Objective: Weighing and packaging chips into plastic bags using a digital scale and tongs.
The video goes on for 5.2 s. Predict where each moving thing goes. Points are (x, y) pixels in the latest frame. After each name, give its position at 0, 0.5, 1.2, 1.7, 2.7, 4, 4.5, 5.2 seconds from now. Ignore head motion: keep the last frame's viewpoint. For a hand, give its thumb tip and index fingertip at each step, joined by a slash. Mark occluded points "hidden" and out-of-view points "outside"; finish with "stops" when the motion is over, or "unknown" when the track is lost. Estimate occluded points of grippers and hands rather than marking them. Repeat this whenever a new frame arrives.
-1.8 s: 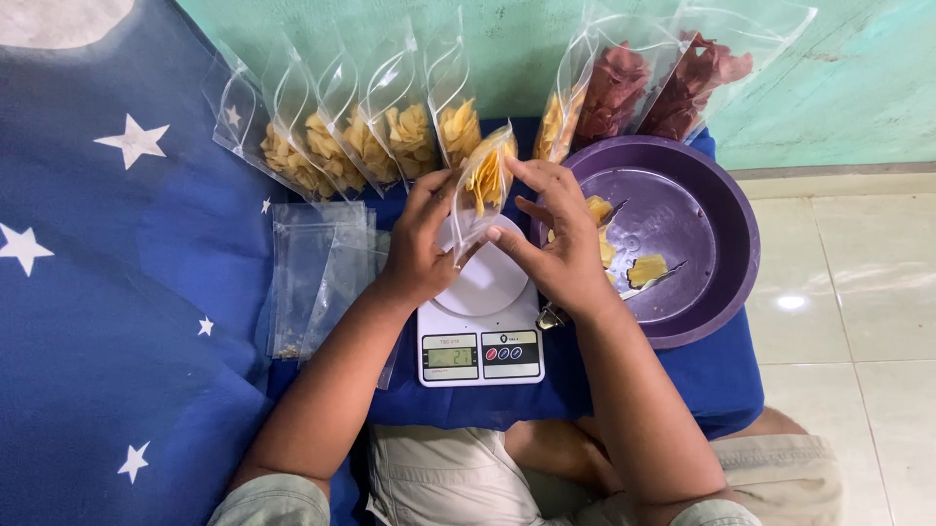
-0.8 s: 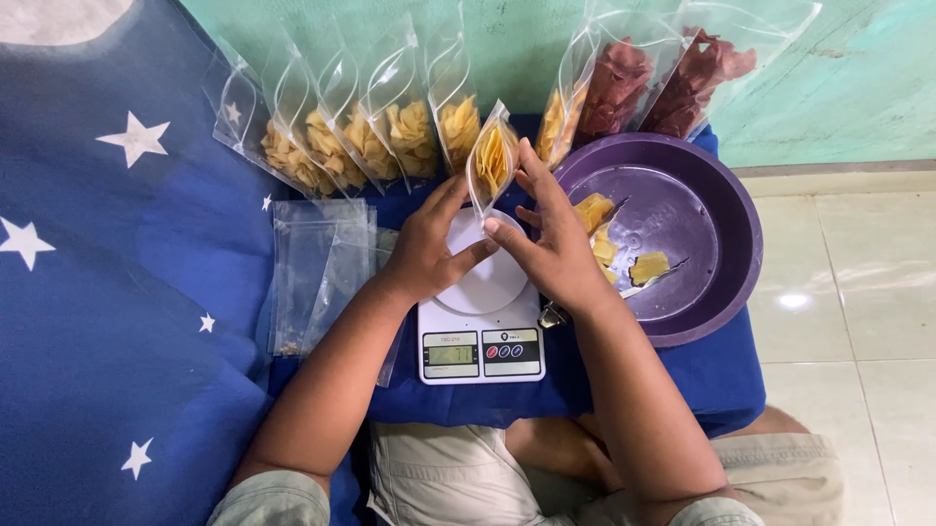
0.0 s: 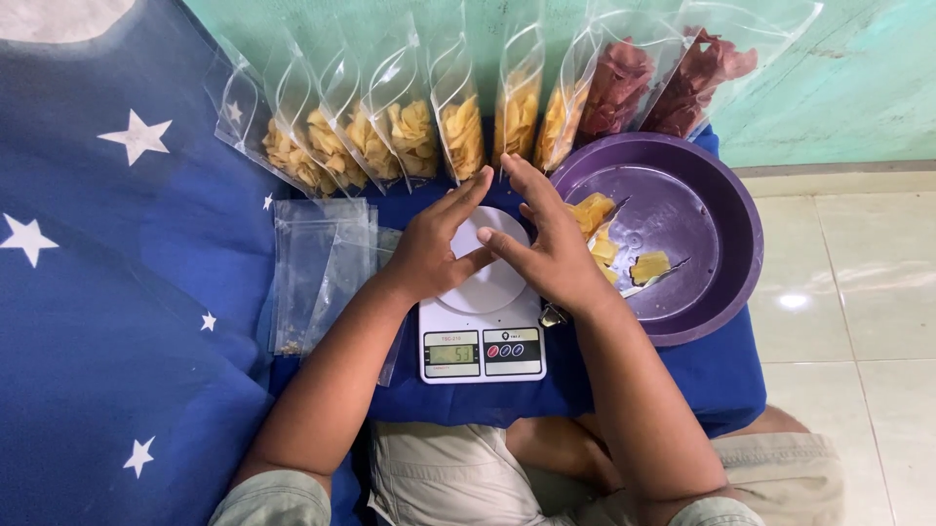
clear zip bag of yellow chips: (563, 114) (563, 114) (563, 114) (563, 114) (556, 105) (500, 210) (498, 234) (476, 228)
left hand: (499, 255)/(493, 176) (497, 245)/(490, 171) (450, 206)/(462, 172) (454, 206)/(462, 176) (456, 207)/(465, 176) (467, 219)/(472, 193) (482, 246)/(481, 216) (486, 277)/(467, 220)
right hand: (483, 236)/(503, 158) (481, 231)/(500, 155) (484, 195)/(490, 166) (481, 186)/(497, 147) (539, 144)/(568, 162) (512, 273)/(544, 233) (507, 309)/(541, 263) (492, 311)/(524, 254)

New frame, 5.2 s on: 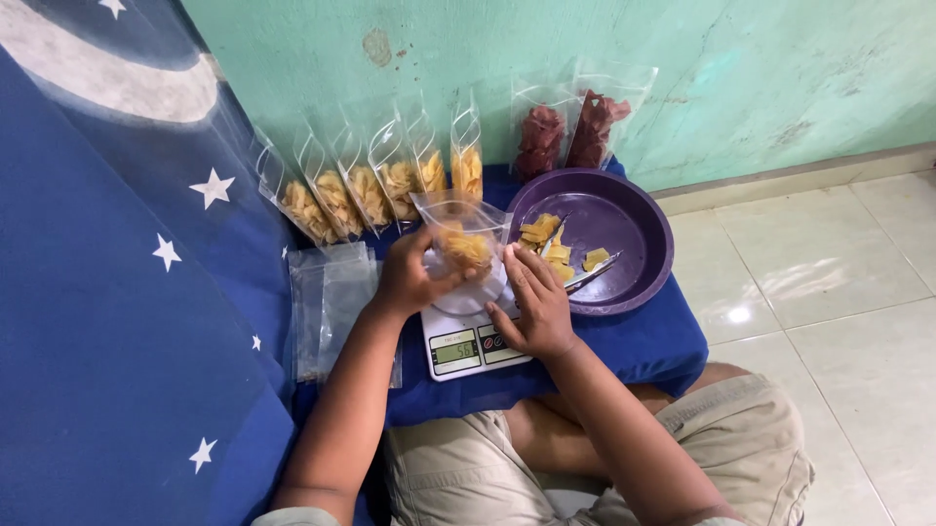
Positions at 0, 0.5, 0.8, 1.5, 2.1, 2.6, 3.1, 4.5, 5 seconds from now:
left hand: (477, 280)/(455, 238) (480, 279)/(458, 246) (478, 275)/(450, 240) (465, 265)/(448, 241) (473, 273)/(455, 241) (477, 276)/(450, 243) (475, 262)/(452, 232) stops
right hand: (486, 303)/(504, 251) (478, 312)/(497, 250) (479, 313)/(499, 249) (479, 307)/(496, 251) (476, 305)/(492, 252) (479, 308)/(495, 254) (575, 286)/(540, 255) (544, 277)/(557, 271) (544, 269)/(548, 267)

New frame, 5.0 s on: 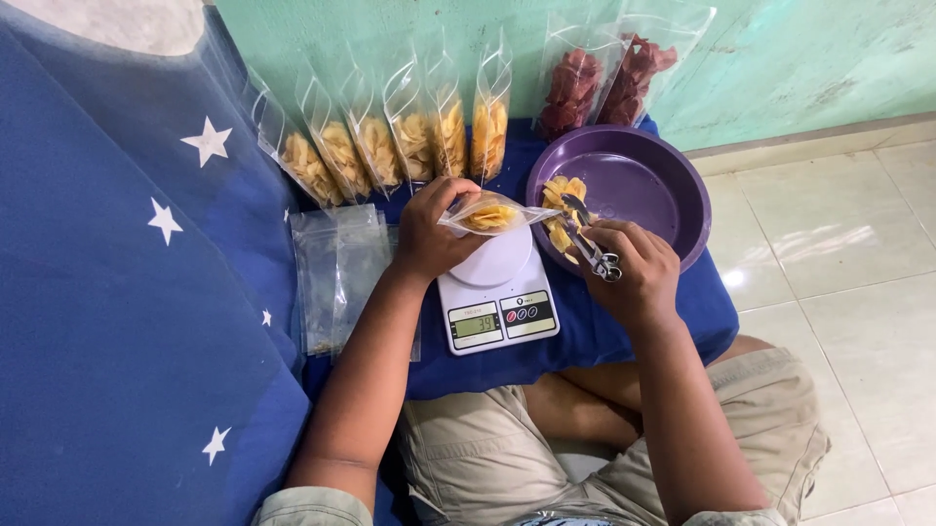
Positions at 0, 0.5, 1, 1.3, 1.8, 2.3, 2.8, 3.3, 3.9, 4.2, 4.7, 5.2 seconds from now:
metal tongs: (586, 238) (585, 238) (604, 241) (613, 242) (606, 243) (641, 238) (724, 273) (627, 291) (562, 271) stops
thin yellow chip: hidden hidden hidden hidden hidden (554, 199) (539, 243) (518, 213) hidden hidden hidden hidden
left hand: (502, 227)/(479, 196) (503, 227)/(480, 197) (504, 228)/(480, 196) (501, 229)/(479, 197) (506, 229)/(483, 196) (487, 204)/(464, 181) (468, 206)/(456, 171) (461, 210)/(461, 174) (456, 209)/(471, 180) (452, 213)/(473, 181) (455, 218)/(472, 181) (473, 210)/(473, 184)
right hand: (583, 238)/(589, 236) (585, 234)/(587, 234) (595, 235)/(606, 239) (603, 242)/(619, 240) (594, 240)/(608, 238) (622, 246)/(652, 237) (729, 301)/(786, 270) (594, 299)/(626, 290) (551, 269)/(549, 267) (546, 263)/(546, 263) (551, 267)/(547, 268) (547, 252)/(547, 261)

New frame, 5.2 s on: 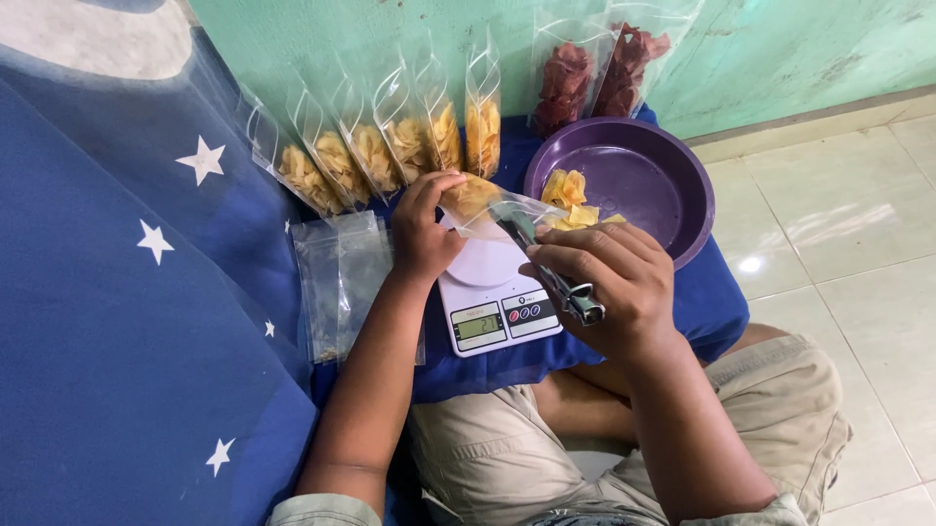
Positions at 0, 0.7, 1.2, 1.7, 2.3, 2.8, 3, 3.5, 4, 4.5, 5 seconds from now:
metal tongs: (546, 262) (713, 217) (624, 225) (614, 224) (716, 212) (688, 253) (692, 254) (629, 236) (603, 234) (587, 266) (577, 251)
orange-yellow chip: hidden (575, 185) (575, 185) (574, 183) (566, 175) (506, 253) (506, 259) (479, 246) (484, 225) hidden hidden
right hand: (536, 248)/(536, 258) (685, 230)/(752, 206) (619, 223)/(625, 217) (606, 221)/(613, 222) (718, 240)/(765, 206) (676, 288)/(726, 238) (679, 292)/(725, 237) (614, 268)/(644, 224) (581, 265)/(604, 222) (560, 290)/(579, 255) (549, 257)/(567, 240)

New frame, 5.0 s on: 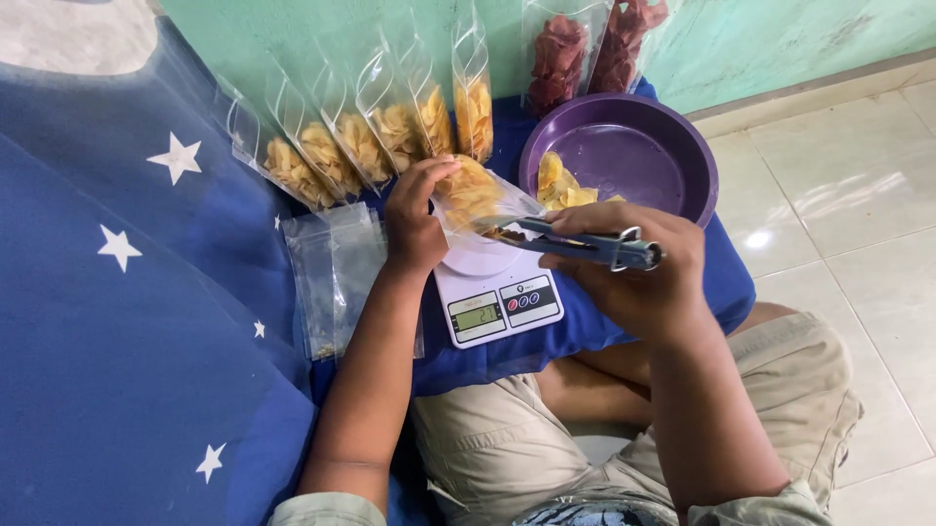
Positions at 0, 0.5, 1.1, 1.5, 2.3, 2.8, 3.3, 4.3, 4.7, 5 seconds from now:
clear zip bag of yellow chips: (478, 202) (477, 194) (476, 183) (469, 159) (477, 177) (476, 172) stops
metal tongs: (567, 241) (579, 222) (771, 202) (670, 211) (608, 232) (607, 228) (606, 227) (596, 223) stops
left hand: (466, 188)/(463, 166) (456, 181)/(461, 164) (474, 190)/(457, 155) (501, 207)/(453, 180) (456, 209)/(457, 167) (493, 209)/(464, 172) (488, 204)/(462, 171) stops
right hand: (540, 248)/(557, 230) (541, 238)/(558, 206) (698, 263)/(801, 177) (623, 221)/(693, 201) (573, 237)/(621, 233) (580, 233)/(608, 227) (577, 236)/(608, 224) (557, 245)/(586, 226) stops

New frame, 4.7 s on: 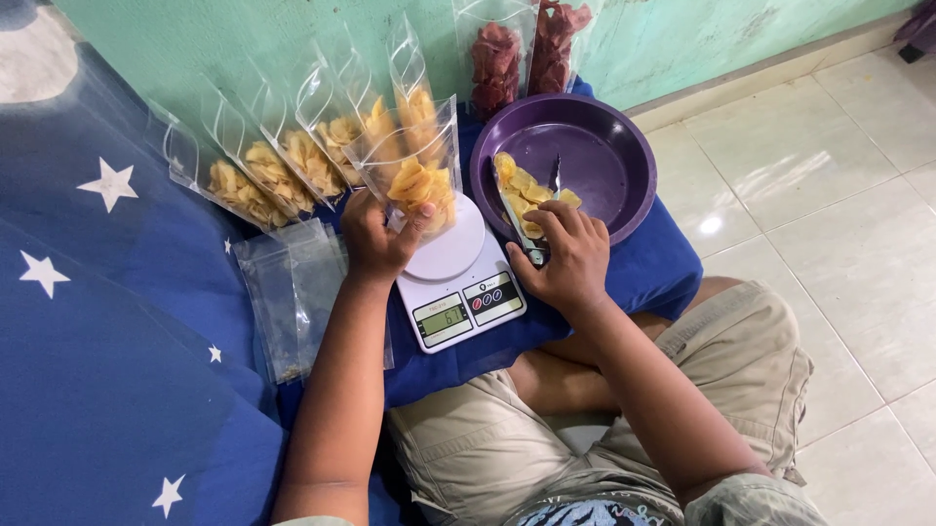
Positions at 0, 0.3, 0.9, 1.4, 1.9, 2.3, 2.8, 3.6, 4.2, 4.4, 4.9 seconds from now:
clear zip bag of yellow chips: (415, 175) (415, 175) (416, 178) (429, 189) (436, 198) (437, 210) (444, 217) (456, 232) (457, 239) (458, 239) (453, 232)
left hand: (433, 208)/(408, 183) (432, 209)/(409, 182) (433, 210)/(405, 189) (448, 219)/(409, 201) (451, 227)/(425, 181) (451, 226)/(430, 183) (451, 238)/(435, 192) (464, 248)/(446, 196) stops
right hand: (505, 246)/(527, 219) (504, 246)/(528, 218) (506, 246)/(530, 211) (463, 243)/(489, 163) (441, 248)/(491, 160) (435, 268)/(476, 163) (492, 282)/(511, 211) (472, 302)/(497, 210) (466, 310)/(482, 219) (468, 306)/(485, 216) (469, 301)/(491, 212)

